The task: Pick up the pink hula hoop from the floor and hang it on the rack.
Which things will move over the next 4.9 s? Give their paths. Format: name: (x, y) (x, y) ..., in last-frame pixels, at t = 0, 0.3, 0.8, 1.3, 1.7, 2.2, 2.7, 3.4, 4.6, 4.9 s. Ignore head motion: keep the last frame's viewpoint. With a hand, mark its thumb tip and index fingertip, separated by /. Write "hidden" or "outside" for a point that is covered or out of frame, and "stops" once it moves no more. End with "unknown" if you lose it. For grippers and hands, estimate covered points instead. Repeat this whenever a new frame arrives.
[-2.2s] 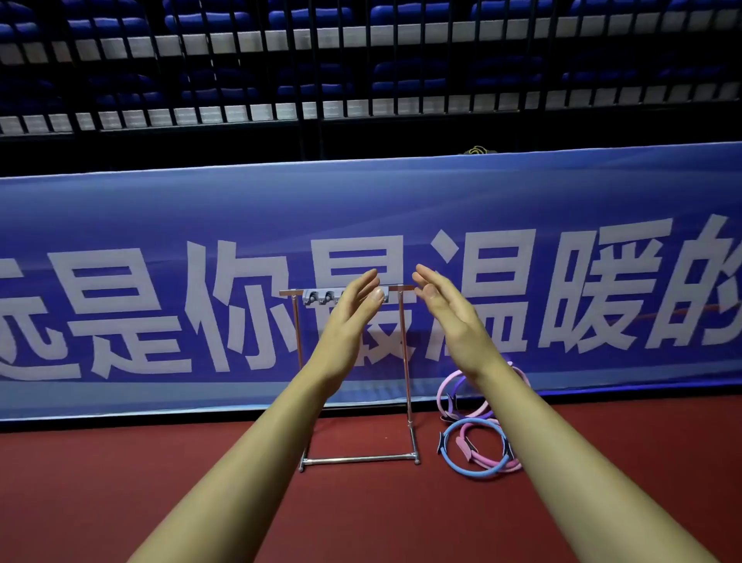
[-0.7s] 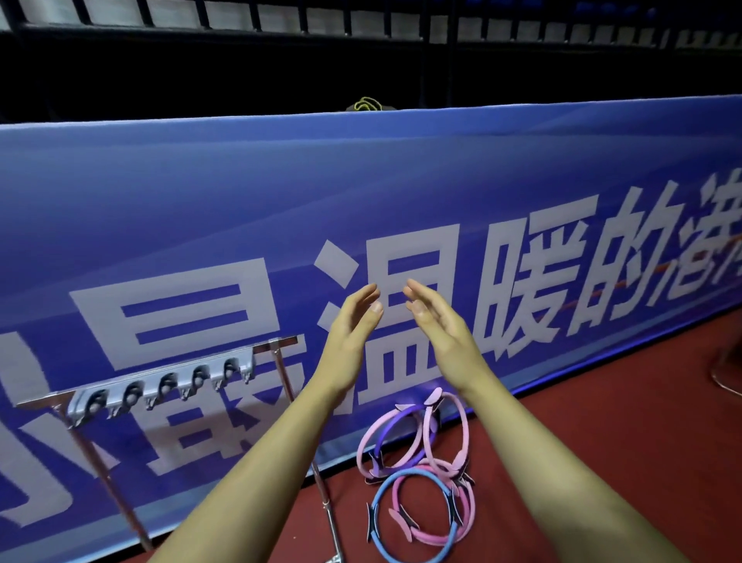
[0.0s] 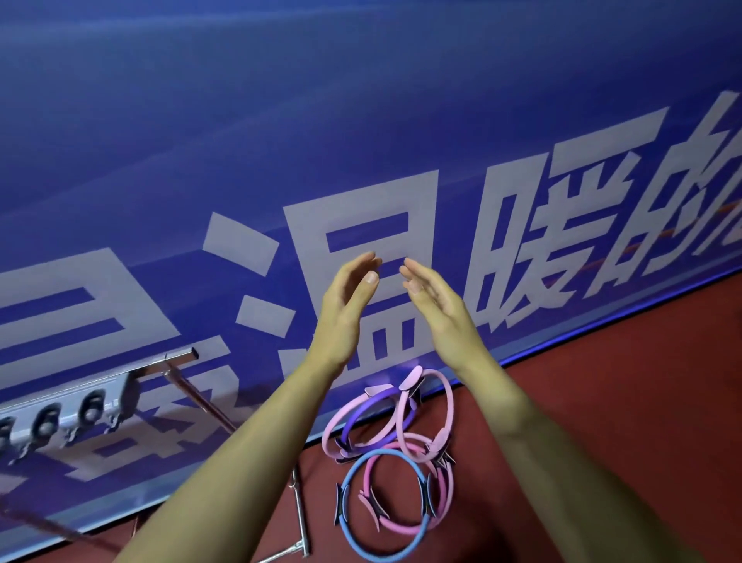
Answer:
light pink ring with grip pads: (424, 414) (424, 414) (424, 414) (424, 412) (428, 414) (438, 370) (450, 324) (227, 324) outside outside
left hand: (377, 274)/(378, 253) (385, 267)/(387, 254) (388, 312)/(391, 305) (378, 366)/(381, 360) (380, 369)/(383, 361) (397, 336)/(402, 328) (405, 220)/(407, 210) (80, 177)/(69, 234) unknown
right hand: (407, 283)/(402, 259) (413, 277)/(409, 261) (404, 336)/(404, 331) (397, 403)/(402, 403) (408, 407)/(411, 412) (432, 377)/(434, 380) (420, 252)/(450, 267) (119, 160)/(181, 205) outside outside

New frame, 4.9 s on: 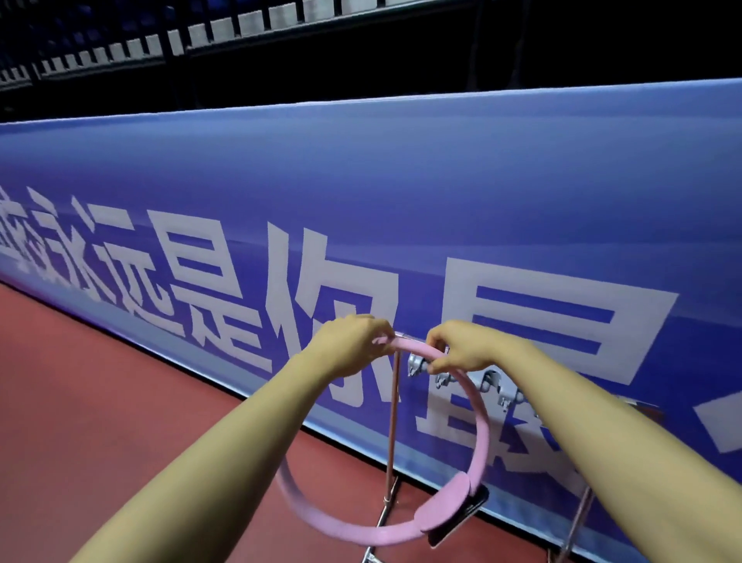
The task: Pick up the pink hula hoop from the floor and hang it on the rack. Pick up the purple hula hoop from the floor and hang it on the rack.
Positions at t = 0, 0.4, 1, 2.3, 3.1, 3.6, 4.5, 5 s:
light pink ring with grip pads: (383, 439) (381, 416) (365, 405) (410, 398) stops
left hand: (395, 345)/(390, 332) (401, 342)/(395, 340) (405, 361)/(395, 359) (455, 336)/(459, 335) outside outside outside outside
right hand: (428, 372)/(429, 361) (421, 365)/(424, 360) (411, 367)/(415, 369) (450, 345)/(454, 346) outside outside outside outside

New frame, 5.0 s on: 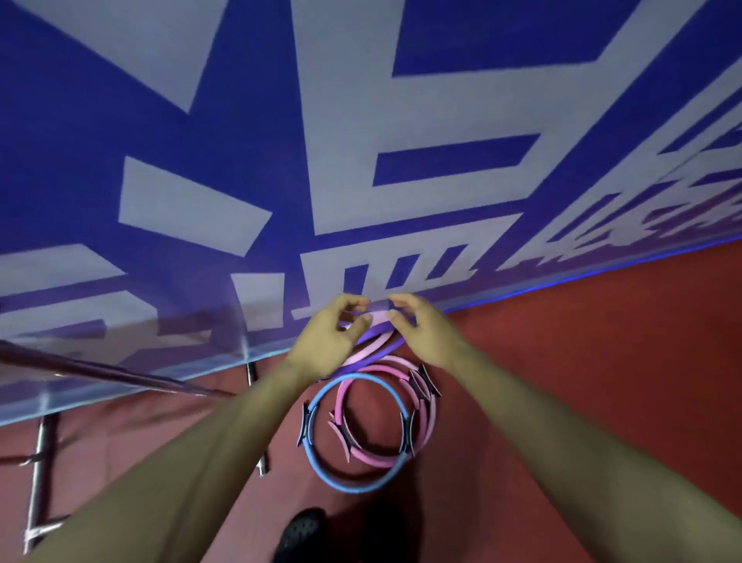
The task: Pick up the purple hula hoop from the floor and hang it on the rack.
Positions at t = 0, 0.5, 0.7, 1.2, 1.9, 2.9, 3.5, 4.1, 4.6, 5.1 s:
purple ring with grip pads: (371, 345) (371, 345) (372, 344) (379, 352) (378, 336) (235, 280) outside outside outside outside
left hand: (369, 316)/(370, 306) (336, 334)/(338, 325) (333, 341)/(335, 333) (337, 329)/(340, 320) (370, 278)/(371, 264) unknown
right hand: (392, 314)/(392, 299) (359, 340)/(358, 328) (371, 348)/(366, 334) (387, 342)/(380, 332) (405, 289)/(400, 278) unknown

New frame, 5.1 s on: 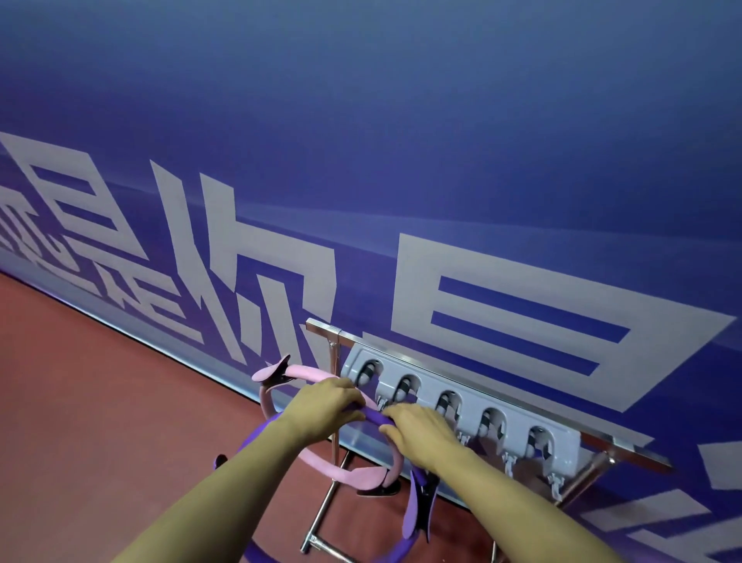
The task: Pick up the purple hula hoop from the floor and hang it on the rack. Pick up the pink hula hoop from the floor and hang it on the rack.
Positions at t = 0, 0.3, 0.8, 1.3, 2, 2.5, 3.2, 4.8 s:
purple ring with grip pads: (325, 493) (344, 470) (344, 457) (346, 452) (345, 446) stops
left hand: (366, 409)/(361, 401) (371, 401)/(368, 391) (371, 409)/(364, 399) (380, 396)/(374, 392) (568, 447)/(564, 425) outside outside outside
right hand: (383, 423)/(387, 418) (387, 410)/(396, 398) (388, 410)/(394, 405) (398, 416)/(395, 400) (602, 479)/(595, 448) outside outside outside

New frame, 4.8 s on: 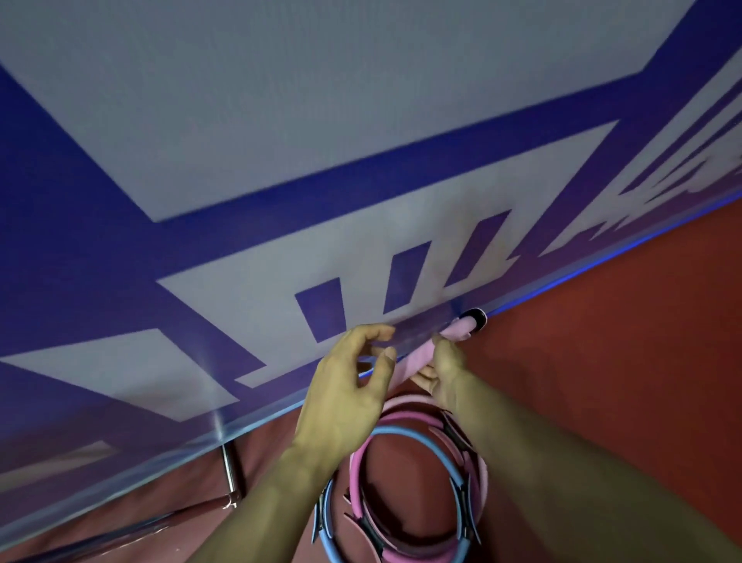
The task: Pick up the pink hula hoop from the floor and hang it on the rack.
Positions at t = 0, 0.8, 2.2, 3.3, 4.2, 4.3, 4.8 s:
light pink ring with grip pads: (412, 362) outside hidden hidden hidden hidden hidden

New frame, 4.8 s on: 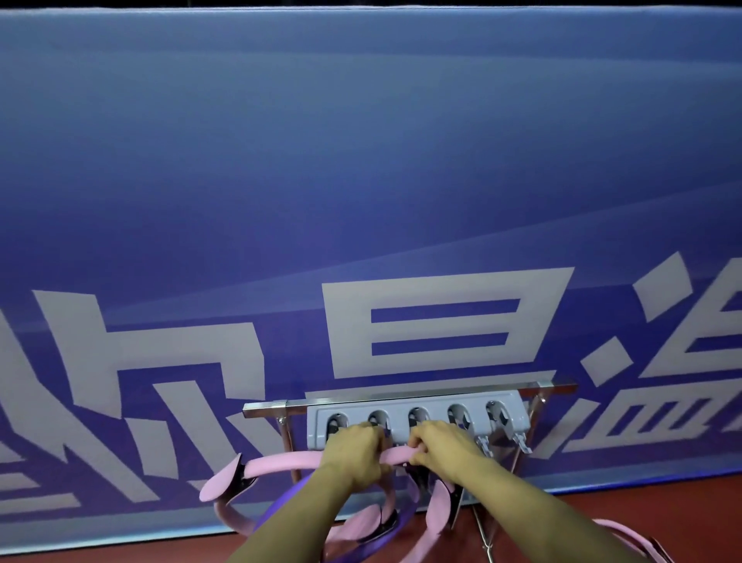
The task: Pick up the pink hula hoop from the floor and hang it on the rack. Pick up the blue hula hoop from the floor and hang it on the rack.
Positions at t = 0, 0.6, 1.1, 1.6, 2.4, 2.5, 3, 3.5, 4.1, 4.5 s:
light pink ring with grip pads: (373, 520) (371, 522) (375, 491) (375, 491) (375, 491) (375, 491) (375, 491) (375, 491) (375, 491) hidden
left hand: (389, 463)/(379, 447) (414, 448)/(402, 441) (587, 499)/(574, 471) outside outside outside outside outside outside (717, 541)/(704, 529)
right hand: (415, 456)/(411, 445) (432, 449)/(429, 447) (611, 513)/(602, 491) outside outside outside outside outside outside (677, 542)/(667, 529)

